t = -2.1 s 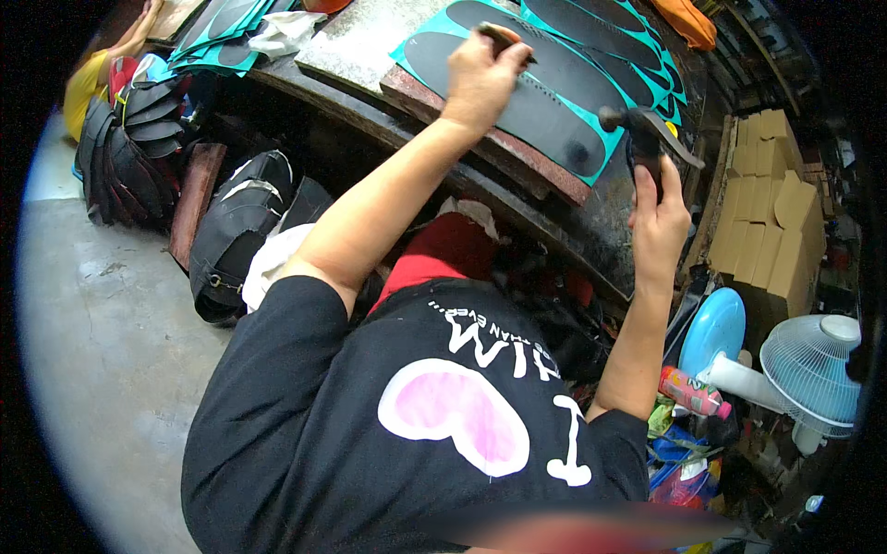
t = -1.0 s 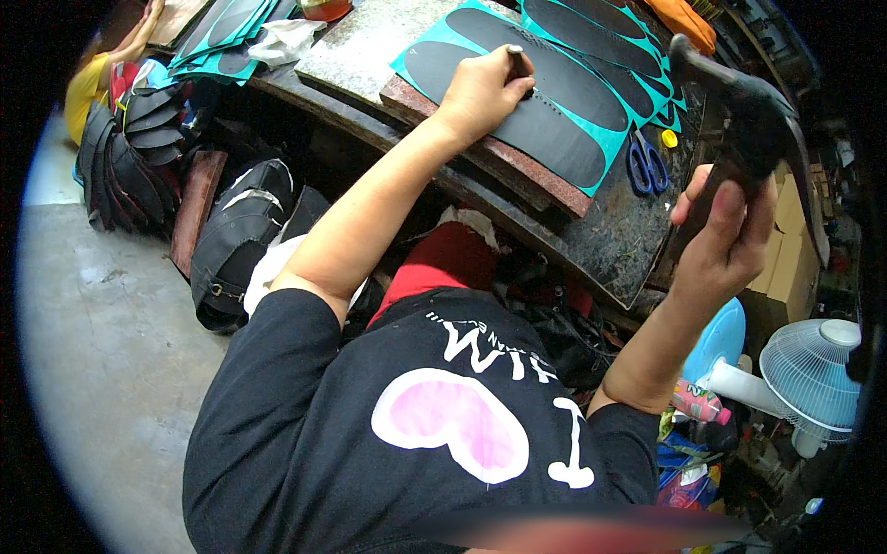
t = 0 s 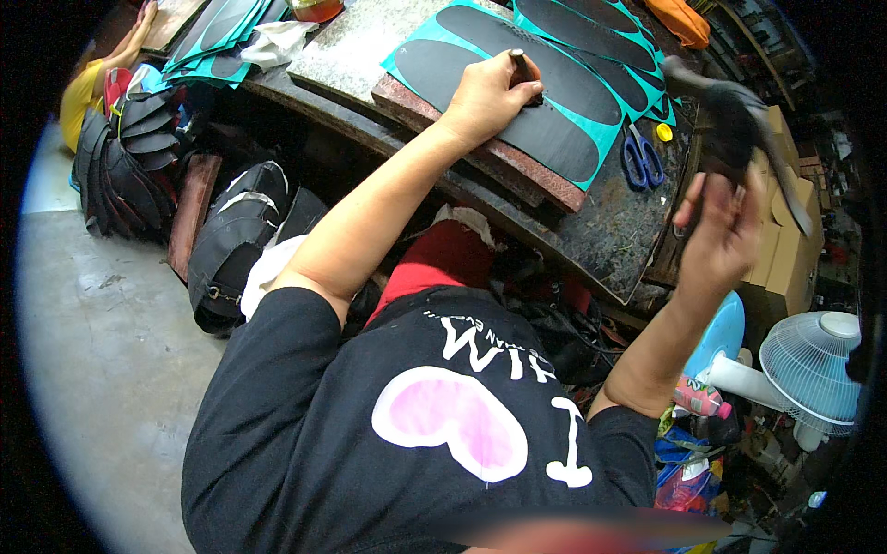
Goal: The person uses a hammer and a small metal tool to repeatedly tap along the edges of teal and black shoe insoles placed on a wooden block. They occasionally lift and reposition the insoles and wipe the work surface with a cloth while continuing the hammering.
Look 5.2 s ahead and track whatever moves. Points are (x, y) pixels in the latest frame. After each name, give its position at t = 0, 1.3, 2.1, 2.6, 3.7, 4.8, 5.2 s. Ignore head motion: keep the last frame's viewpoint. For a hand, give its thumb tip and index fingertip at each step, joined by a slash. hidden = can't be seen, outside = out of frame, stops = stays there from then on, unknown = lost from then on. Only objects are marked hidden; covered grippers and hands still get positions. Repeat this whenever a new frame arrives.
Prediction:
claw hammer: (726, 143) (646, 120) (728, 144) (641, 125) (620, 124) (613, 182) (609, 187)
small metal punch tool: (523, 71) (496, 59) (539, 79) (492, 59) (552, 84) (407, 23) (402, 34)
teal and black insole sheet: (513, 94) (513, 94) (513, 94) (513, 94) (513, 94) (513, 89) (511, 75)
left hand: (537, 82)/(531, 75) (515, 67)/(510, 61) (546, 91)/(542, 77) (507, 69)/(501, 63) (549, 96)/(543, 84) (428, 23)/(423, 26) (422, 33)/(419, 29)
right hand: (712, 180)/(725, 152) (639, 149)/(649, 134) (692, 174)/(709, 143) (638, 150)/(653, 130) (613, 146)/(632, 124) (612, 207)/(624, 194) (605, 214)/(623, 202)

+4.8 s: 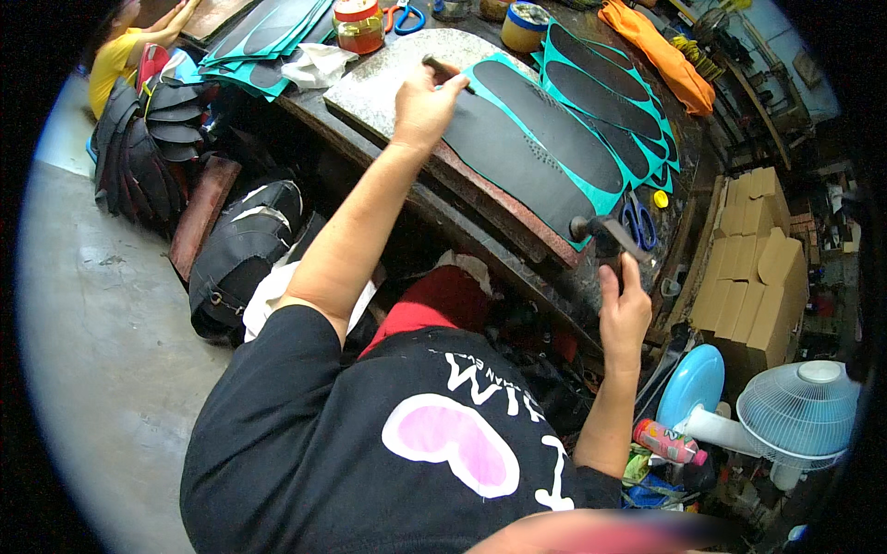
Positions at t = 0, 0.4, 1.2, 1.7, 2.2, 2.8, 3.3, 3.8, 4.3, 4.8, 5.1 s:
claw hammer: (610, 244) (605, 248) (614, 275) (612, 245) (608, 245) (639, 292) (668, 287) (616, 244) (619, 249) (627, 172) (616, 165)
small metal punch tool: (443, 72) (439, 83) (519, 72) (252, 22) (308, 54) (425, 140) (386, 92) (391, 125) (399, 109) (467, 74) (464, 36)
teal and black insole sheet: (529, 150) (531, 136) (602, 82) stops
teal and black insole sheet: (263, 30) (263, 30) (263, 30) (263, 30) (273, 26) (532, 182) (514, 166) (516, 172) (518, 178) stops
left hand: (463, 76)/(457, 77) (458, 87)/(455, 81) (540, 86)/(535, 80) (275, 26)/(251, 26) outside (405, 164)/(438, 142) (411, 113)/(397, 106) (410, 150)/(395, 138) (410, 138)/(397, 109) (473, 108)/(460, 70) (482, 53)/(470, 48)
right hand: (606, 267)/(618, 256) (599, 273)/(617, 262) (606, 296)/(620, 280) (610, 267)/(621, 257) (606, 268)/(625, 251) (633, 314)/(636, 298) (670, 307)/(668, 296) (620, 256)/(609, 252) (623, 266)/(619, 261) (628, 174)/(617, 183) (618, 172)/(613, 176)

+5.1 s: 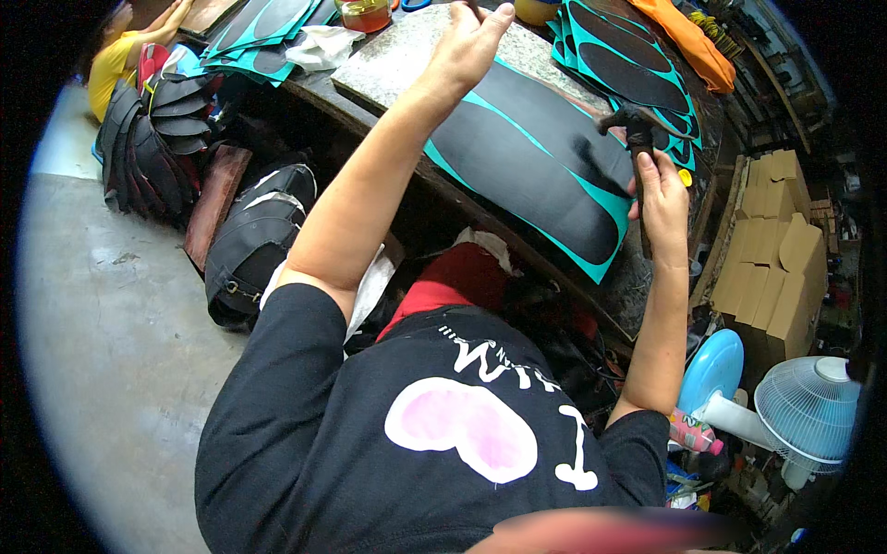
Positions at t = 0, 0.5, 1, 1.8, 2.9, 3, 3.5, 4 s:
claw hammer: (639, 143) (623, 119) (619, 106) (657, 107) (670, 127) (721, 121) (704, 123) (701, 131)
small metal punch tool: (474, 10) (505, 55) (518, 54) (527, 61) (544, 68) (549, 71) (556, 75) (566, 79)
left hand: (495, 26)/(482, 22) (520, 58)/(515, 56) (529, 60)/(526, 56) (540, 63)/(531, 63) (557, 76)/(554, 73) (558, 80)/(554, 74) (568, 83)/(564, 80) (579, 89)/(575, 86)
right hand: (642, 150)/(636, 154) (623, 136)/(628, 122) (618, 118)/(634, 105) (656, 133)/(672, 113) (666, 151)/(683, 132) (702, 159)/(722, 136) (694, 158)/(709, 139) (697, 166)/(711, 149)

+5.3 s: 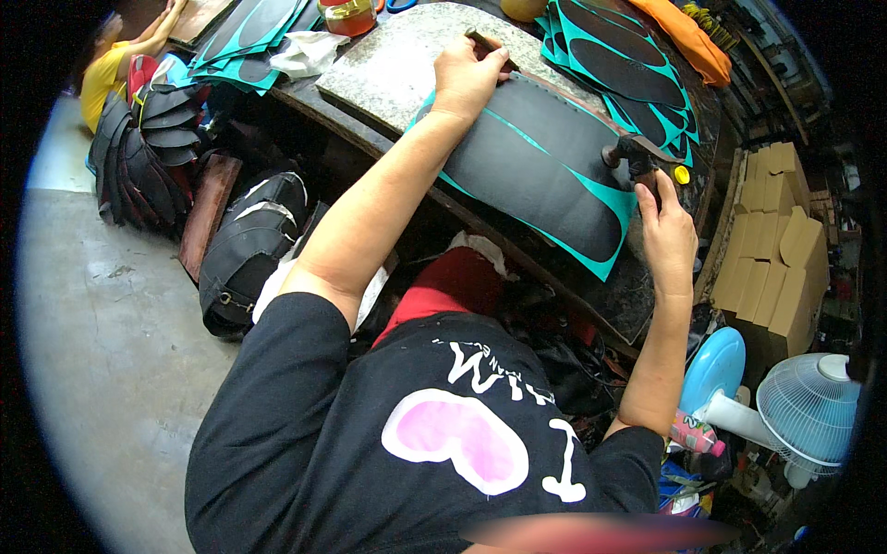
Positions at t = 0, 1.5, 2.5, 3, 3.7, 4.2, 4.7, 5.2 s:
claw hammer: (640, 166) (666, 78) (621, 103) (685, 105) (642, 125) (640, 124) (651, 136) (630, 80)
small metal punch tool: (488, 48) (510, 57) (555, 66) (565, 74) (577, 83) (585, 93) (498, 54) (550, 63)
left hand: (509, 52)/(506, 51) (524, 62)/(520, 59) (552, 78)/(548, 69) (567, 85)/(560, 74) (571, 89)/(568, 78) (583, 105)/(578, 95) (514, 55)/(509, 54) (543, 78)/(543, 62)
right hand: (641, 185)/(657, 175) (660, 109)/(669, 82) (618, 121)/(636, 104) (664, 126)/(688, 103) (638, 145)/(652, 132) (639, 146)/(655, 128) (650, 156)/(661, 141) (625, 107)/(643, 83)

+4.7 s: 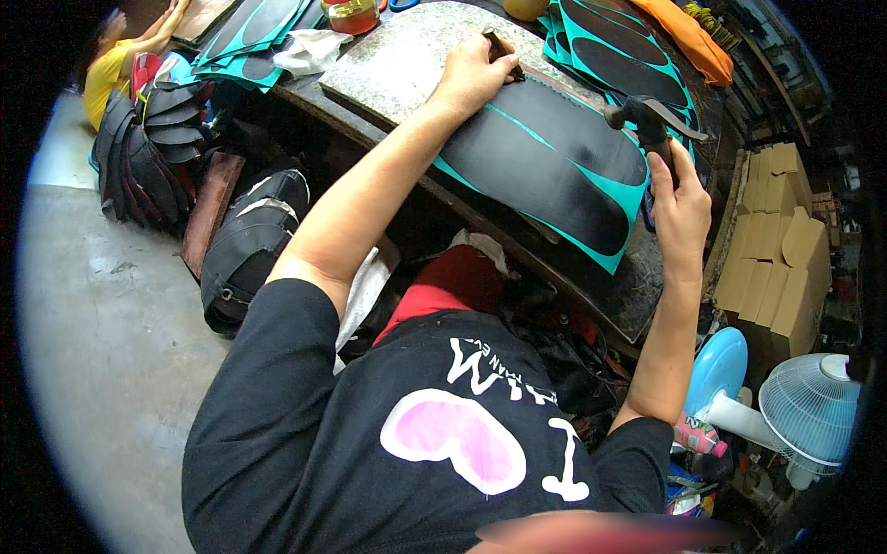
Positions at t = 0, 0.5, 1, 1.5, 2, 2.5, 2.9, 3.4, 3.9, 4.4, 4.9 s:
claw hammer: (653, 133) (631, 76) (717, 80) (706, 92) (684, 106) (664, 118) (641, 120) (655, 133) (710, 77) (702, 86) (683, 96)
small metal punch tool: (500, 53) (551, 62) (529, 54) (531, 58) (538, 61) (546, 62) (591, 89) (507, 51) (519, 54) (525, 56) (529, 57)
left hand: (516, 54)/(511, 52) (544, 76)/(545, 60) (539, 63)/(532, 56) (545, 67)/(538, 61) (554, 69)/(548, 67) (563, 69)/(558, 67) (578, 92)/(576, 83) (520, 57)/(517, 54) (531, 63)/(524, 54) (538, 63)/(533, 59) (543, 62)/(537, 62)
right hand: (651, 153)/(662, 139) (626, 104)/(644, 80) (698, 115)/(711, 88) (696, 131)/(706, 106) (681, 137)/(691, 122) (664, 137)/(675, 129) (636, 137)/(651, 130) (655, 156)/(665, 142) (689, 113)/(704, 83) (691, 123)/(704, 98) (679, 129)/(695, 111)

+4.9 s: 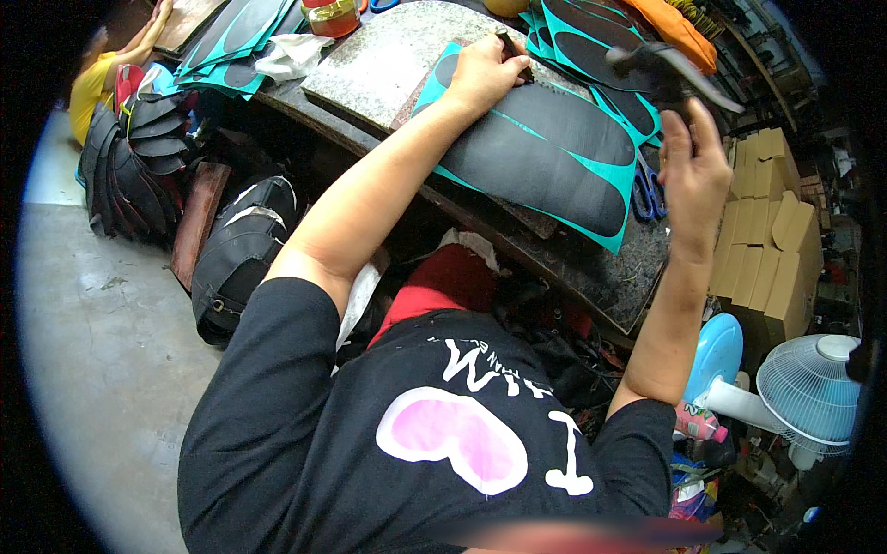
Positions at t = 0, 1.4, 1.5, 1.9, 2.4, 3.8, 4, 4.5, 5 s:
claw hammer: (668, 86) (632, 100) (645, 83) (618, 96) (618, 96) (607, 88) (647, 83) (618, 115) (710, 83)
small metal punch tool: (511, 53) (496, 49) (495, 49) (503, 48) (532, 55) (539, 61) (512, 53) (499, 41) (522, 55)
left hand: (526, 57)/(519, 58) (511, 54)/(507, 52) (512, 56)/(508, 53) (516, 54)/(514, 51) (538, 66)/(535, 55) (540, 72)/(537, 61) (528, 58)/(523, 57) (517, 43)/(514, 40) (536, 66)/(525, 55)
right hand: (665, 119)/(680, 101) (635, 124)/(644, 110) (645, 118)/(653, 95) (614, 116)/(628, 101) (618, 113)/(633, 99) (606, 110)/(621, 100) (648, 109)/(660, 95) (618, 137)/(630, 125) (684, 116)/(697, 86)

